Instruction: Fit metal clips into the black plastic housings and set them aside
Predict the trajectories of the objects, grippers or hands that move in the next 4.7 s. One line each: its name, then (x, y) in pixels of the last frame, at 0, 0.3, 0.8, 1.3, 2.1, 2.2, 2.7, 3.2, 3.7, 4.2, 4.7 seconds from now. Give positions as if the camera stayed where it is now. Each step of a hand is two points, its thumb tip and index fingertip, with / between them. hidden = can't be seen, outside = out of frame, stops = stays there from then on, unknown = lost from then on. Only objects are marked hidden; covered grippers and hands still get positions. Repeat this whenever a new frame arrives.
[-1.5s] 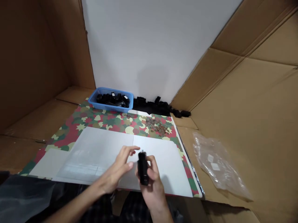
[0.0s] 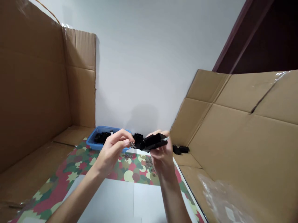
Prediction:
black plastic housing: (155, 142) (159, 151) (158, 157) (157, 160) (143, 161) (143, 163) (140, 161) (144, 142) (177, 131) (167, 133) (165, 132)
small metal clip: (133, 144) (139, 151) (141, 154) (141, 158) hidden hidden hidden hidden hidden hidden hidden
small white sticker: hidden hidden hidden hidden hidden hidden hidden hidden hidden (144, 218) (140, 149)
left hand: (132, 139)/(131, 145) (140, 147)/(136, 151) (144, 152)/(138, 150) (142, 154)/(141, 158) (133, 160)/(140, 157) (135, 162)/(141, 159) (137, 161)/(144, 160) (138, 143)/(138, 143) outside/(142, 222) (141, 219)/(140, 219) (141, 152)/(135, 156)
right hand: (149, 149)/(158, 142) (153, 155)/(162, 148) (154, 164)/(160, 153) (156, 168)/(162, 156) (142, 162)/(141, 158) (139, 163)/(141, 160) (136, 162)/(141, 159) (145, 148)/(149, 146) (174, 130)/(169, 132) (164, 130)/(162, 130) (164, 132)/(158, 129)

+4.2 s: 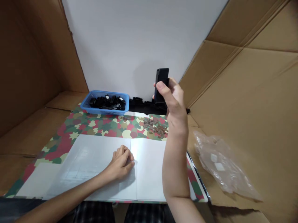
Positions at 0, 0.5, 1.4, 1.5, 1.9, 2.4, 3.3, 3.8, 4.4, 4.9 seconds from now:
black plastic housing: (161, 85) (157, 84) (144, 92) (144, 92) (143, 90) (140, 91) (139, 91) (139, 91) (138, 92) (132, 98)
small white sticker: (135, 162) (124, 108) (137, 92) (137, 92) (136, 91) (133, 90) (132, 89) (132, 90) (132, 91) (128, 99)
left hand: (132, 163)/(132, 162) (125, 111)/(119, 116) (136, 92)/(132, 98) (136, 92)/(132, 99) (134, 91)/(131, 98) (131, 90)/(128, 97) (132, 88)/(127, 96) (131, 90)/(127, 96) (132, 91)/(128, 98) (129, 88)/(126, 93)
right hand: (157, 81)/(155, 84) (155, 83)/(149, 83) (139, 93)/(136, 91) (139, 92)/(136, 90) (139, 91)/(135, 89) (137, 90)/(134, 90) (135, 90)/(134, 92) (135, 90)/(133, 91) (135, 91)/(133, 92) (132, 94)/(129, 96)

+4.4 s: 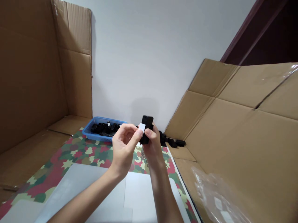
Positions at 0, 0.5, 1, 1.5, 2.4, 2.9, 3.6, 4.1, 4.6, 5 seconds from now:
black plastic housing: (146, 129) (141, 133) (136, 125) hidden hidden hidden hidden hidden hidden hidden
black plastic housing: hidden hidden hidden hidden (161, 128) (125, 123) (119, 121) (137, 133) (134, 131) (141, 137)
small white sticker: (142, 128) (138, 134) (134, 125) hidden hidden hidden hidden hidden hidden hidden
small metal pin: hidden hidden hidden hidden hidden hidden hidden (147, 132) (143, 132) (155, 130)
left hand: (142, 129)/(138, 133) (140, 126)/(136, 129) (119, 119)/(117, 111) (73, 104)/(64, 99) (100, 110)/(102, 110) (125, 116)/(128, 122) (120, 113)/(125, 118) (137, 123)/(143, 129) (136, 124)/(138, 128) (142, 128)/(145, 132)
right hand: (144, 128)/(142, 128) (142, 131)/(138, 131) (135, 121)/(134, 126) (156, 134)/(159, 132) (153, 131)/(154, 134) (151, 143)/(150, 145) (153, 147)/(153, 151) (146, 132)/(148, 135) (143, 132)/(145, 133) (158, 129)/(157, 133)

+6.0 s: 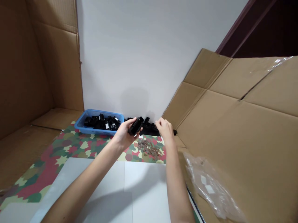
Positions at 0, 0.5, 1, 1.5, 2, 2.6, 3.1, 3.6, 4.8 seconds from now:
black plastic housing: (136, 126) (139, 129) (142, 131) (144, 131) (143, 134) (142, 135) (139, 129) (142, 130) (141, 125)
small metal pin: (156, 122) (155, 122) (149, 123) (151, 126) (153, 129) hidden hidden hidden hidden
left hand: (136, 119)/(139, 122) (139, 122)/(142, 125) (142, 125)/(146, 128) (145, 126)/(150, 129) (147, 128)/(146, 133) (152, 136)/(146, 143) (149, 128)/(142, 134) (150, 130)/(143, 134) (143, 120)/(146, 122)
right hand: (157, 121)/(159, 126) (157, 119)/(157, 123) (151, 122)/(153, 127) (152, 129)/(150, 123) (153, 136)/(153, 132) (151, 139)/(152, 138) (150, 132)/(149, 131) (152, 134)/(153, 132) (137, 131)/(136, 124)

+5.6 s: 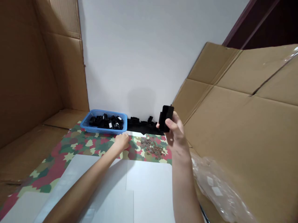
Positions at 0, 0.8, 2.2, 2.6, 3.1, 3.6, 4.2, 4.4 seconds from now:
black plastic housing: (166, 118) (161, 118) (172, 127) (153, 139) (151, 143) (158, 137) (159, 134) (168, 131)
small metal clip: hidden (140, 125) (155, 135) hidden hidden hidden hidden hidden
left hand: (133, 141)/(131, 137) (140, 123)/(142, 125) (157, 150)/(156, 129) (142, 139)/(153, 134) (144, 143)/(155, 143) (151, 139)/(149, 136) (147, 137)/(148, 142) (135, 128)/(135, 111)
right hand: (164, 119)/(164, 116) (161, 122)/(159, 117) (170, 132)/(173, 129) (174, 130)/(169, 127) (148, 142)/(153, 140) (154, 138)/(154, 136) (158, 135)/(156, 133) (164, 131)/(164, 128)

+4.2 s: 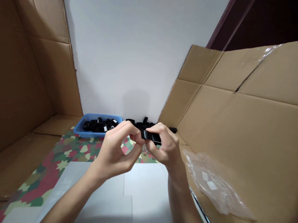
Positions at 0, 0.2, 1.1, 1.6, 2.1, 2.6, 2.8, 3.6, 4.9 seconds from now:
black plastic housing: (151, 136) (159, 132) (157, 138) (141, 173) (141, 174) (143, 200) (140, 206) (140, 206) (118, 125)
small white sticker: hidden hidden hidden hidden (134, 203) (135, 204) (135, 210) (137, 210) hidden
left hand: (139, 139)/(139, 145) (126, 131)/(125, 115) (136, 167)/(139, 160) outside/(132, 204) (132, 200)/(130, 204) (131, 202)/(130, 207) (131, 212)/(129, 214) (131, 212)/(129, 215) (114, 208)/(112, 198)
right hand: (150, 137)/(147, 135) (156, 133)/(155, 130) (151, 134)/(151, 128) (137, 178)/(139, 172) (139, 173)/(141, 172) (148, 183)/(137, 187) (146, 188)/(136, 191) (146, 190)/(137, 202) (122, 121)/(122, 125)

